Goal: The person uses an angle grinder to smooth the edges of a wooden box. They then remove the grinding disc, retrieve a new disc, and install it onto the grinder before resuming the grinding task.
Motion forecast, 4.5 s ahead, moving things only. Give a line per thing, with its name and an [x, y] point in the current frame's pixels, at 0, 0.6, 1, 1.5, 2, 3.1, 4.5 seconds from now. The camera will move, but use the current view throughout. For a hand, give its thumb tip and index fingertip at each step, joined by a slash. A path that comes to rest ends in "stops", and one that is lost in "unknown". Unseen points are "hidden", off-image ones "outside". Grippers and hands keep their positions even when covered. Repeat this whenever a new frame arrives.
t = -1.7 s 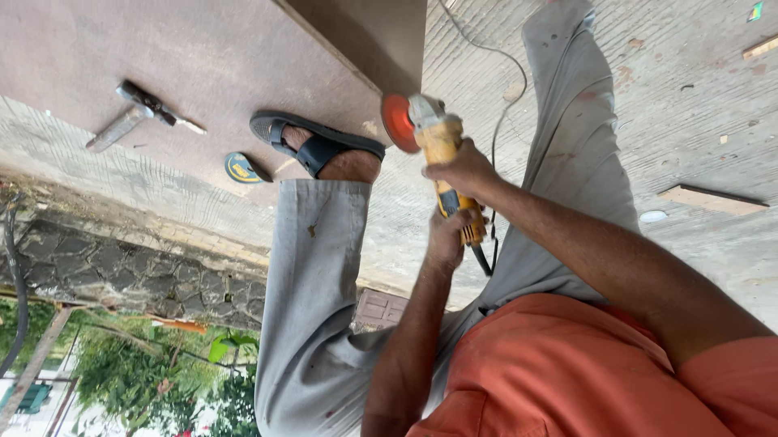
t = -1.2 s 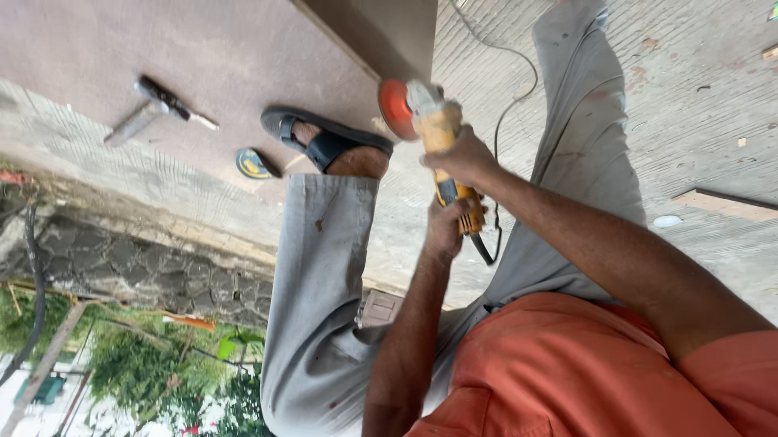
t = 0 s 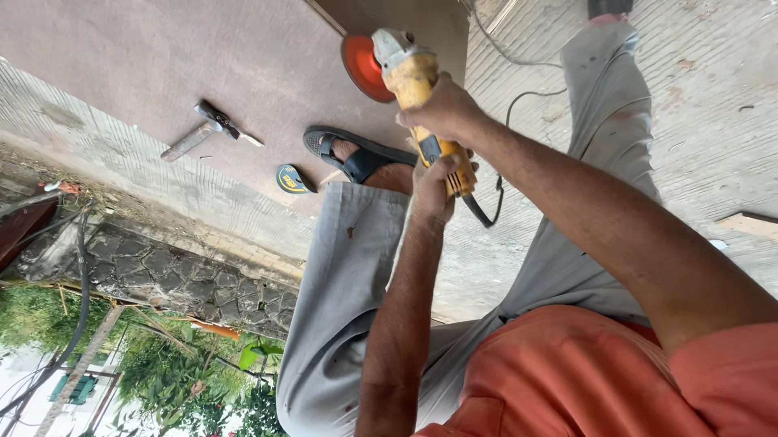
yellow angle grinder: [422, 107] [400, 79] [435, 106] [436, 105] [396, 68] [417, 102] [447, 147]
left hand: [453, 160]/[455, 137] [437, 135]/[440, 116] [464, 154]/[466, 135] [467, 154]/[465, 134] [437, 125]/[438, 107] [449, 148]/[448, 130] [476, 196]/[475, 176]
right hand: [399, 121]/[434, 90] [371, 94]/[412, 63] [405, 114]/[437, 90] [402, 111]/[431, 89] [360, 84]/[378, 58] [389, 112]/[422, 77] [431, 159]/[458, 131]

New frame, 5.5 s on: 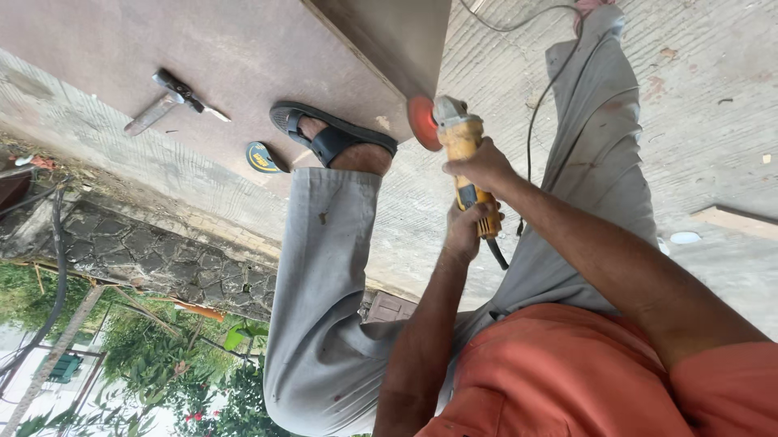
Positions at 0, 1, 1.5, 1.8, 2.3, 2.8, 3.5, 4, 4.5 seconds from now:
yellow angle grinder: [464, 158] [541, 101] [518, 88] [498, 87] [479, 95] [411, 79] [333, 19] outside outside
left hand: [483, 206]/[487, 189] [400, 124]/[398, 121] [342, 72]/[329, 71] [339, 55]/[331, 62] [345, 79]/[349, 78] [450, 139]/[444, 121] [374, 79]/[375, 56] outside outside
right hand: [443, 165]/[465, 152] [521, 99]/[523, 103] [495, 84]/[497, 87] [474, 84]/[480, 83] [457, 97]/[460, 99] [392, 98]/[412, 79] [306, 36]/outside outside outside

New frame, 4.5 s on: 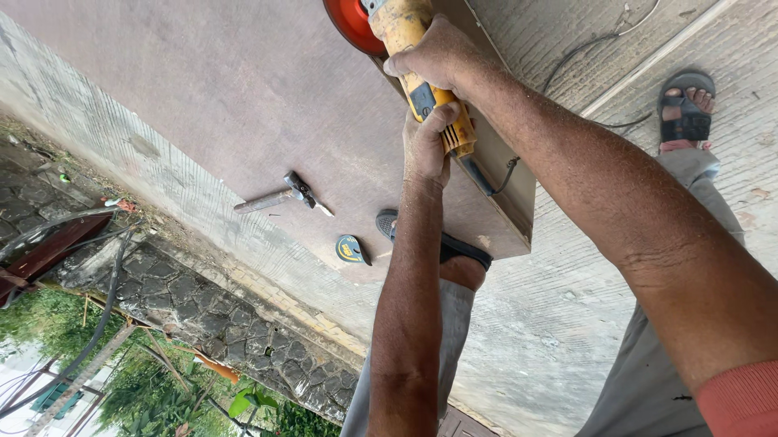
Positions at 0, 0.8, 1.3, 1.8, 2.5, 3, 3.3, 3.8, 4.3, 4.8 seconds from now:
yellow angle grinder: [412, 51] [454, 122] [475, 148] [475, 147] [435, 86] [472, 144] [438, 102] [456, 134] [481, 170] [484, 172]
left hand: [451, 108]/[447, 88] [492, 179]/[483, 152] [515, 202]/[504, 178] [514, 205]/[504, 179] [478, 147]/[469, 120] [513, 198]/[500, 171] [475, 161]/[469, 138] [494, 190]/[485, 167] [516, 219]/[503, 196] [516, 225]/[507, 200]
right hand: [372, 64]/[419, 23] [420, 139]/[447, 114] [449, 166]/[481, 133] [443, 162]/[468, 128] [391, 106]/[419, 80] [435, 158]/[469, 123] [399, 121]/[420, 98] [420, 153]/[450, 116] [454, 183]/[488, 145] [458, 181]/[480, 147]

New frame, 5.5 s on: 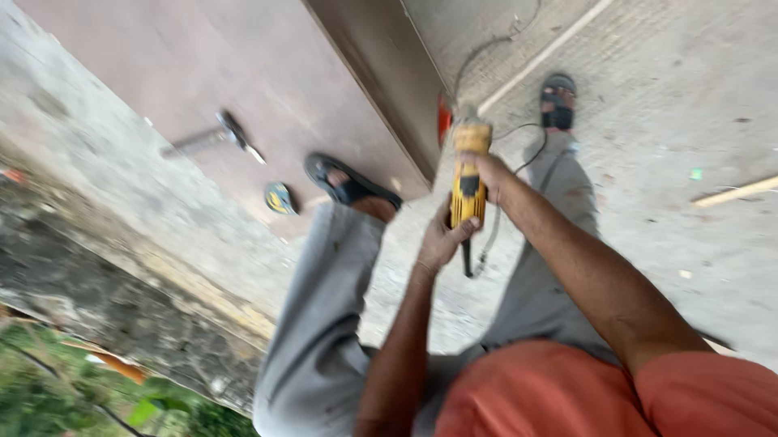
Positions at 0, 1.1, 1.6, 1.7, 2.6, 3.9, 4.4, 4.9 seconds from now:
yellow angle grinder: [469, 165] [540, 181] [427, 161] [382, 150] [273, 133] [286, 153] stops
left hand: [477, 218]/[451, 193] [539, 254]/[505, 211] [465, 209]/[463, 188] [424, 191]/[410, 173] [323, 170]/[311, 150] outside outside unknown
right hand: [450, 152]/[447, 157] [535, 146]/[517, 153] [407, 157]/[399, 161] [353, 154]/[356, 153] [486, 170]/[485, 137] outside outside outside

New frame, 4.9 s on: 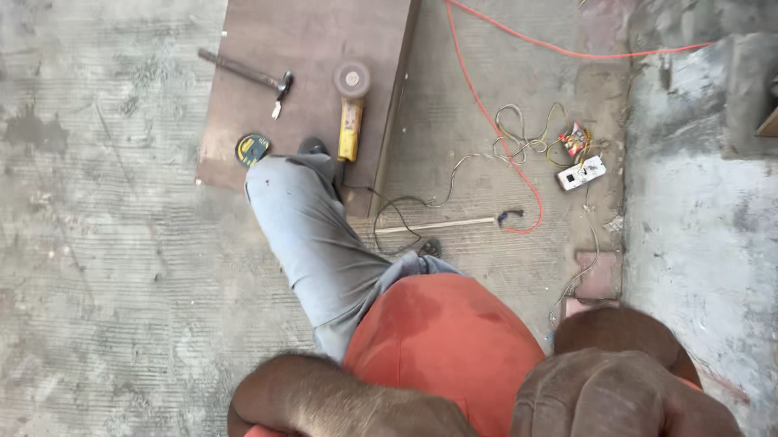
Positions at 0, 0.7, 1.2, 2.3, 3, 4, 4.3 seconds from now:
right hand: [563, 383]/[549, 376] [421, 262]/[439, 222] [434, 230]/[424, 232] [440, 246]/[433, 228] [438, 253]/[437, 226] [454, 245]/[445, 225] [460, 234]/[467, 229]

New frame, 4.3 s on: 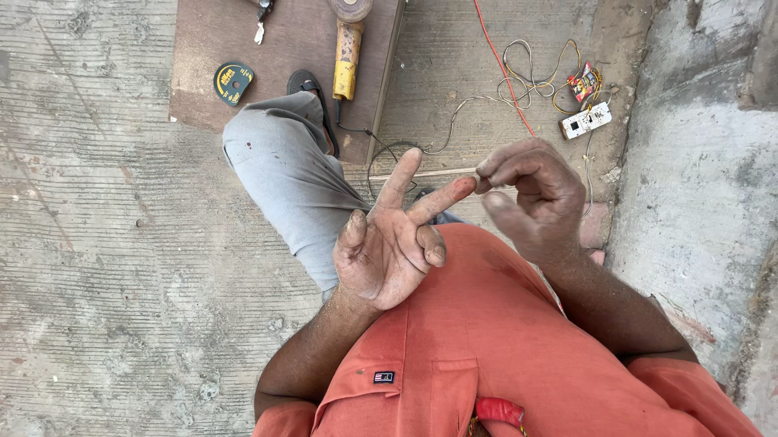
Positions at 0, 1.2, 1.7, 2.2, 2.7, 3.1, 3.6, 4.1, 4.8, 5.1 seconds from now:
left hand: [349, 216]/[413, 153] [347, 206]/[416, 147] [354, 207]/[423, 149] [352, 205]/[421, 146] [359, 224]/[418, 146] [359, 221]/[420, 143] [366, 234]/[417, 145] [364, 218]/[423, 138] [219, 174]/[196, 165] [235, 166]/[235, 158]
right hand: [491, 187]/[501, 182] [473, 197]/[488, 171] [473, 195]/[487, 174] [468, 192]/[483, 171] [470, 190]/[483, 168] [469, 186]/[483, 166] [473, 183]/[491, 167] [476, 173]/[491, 160] [476, 229]/[482, 217] [483, 230]/[490, 219]

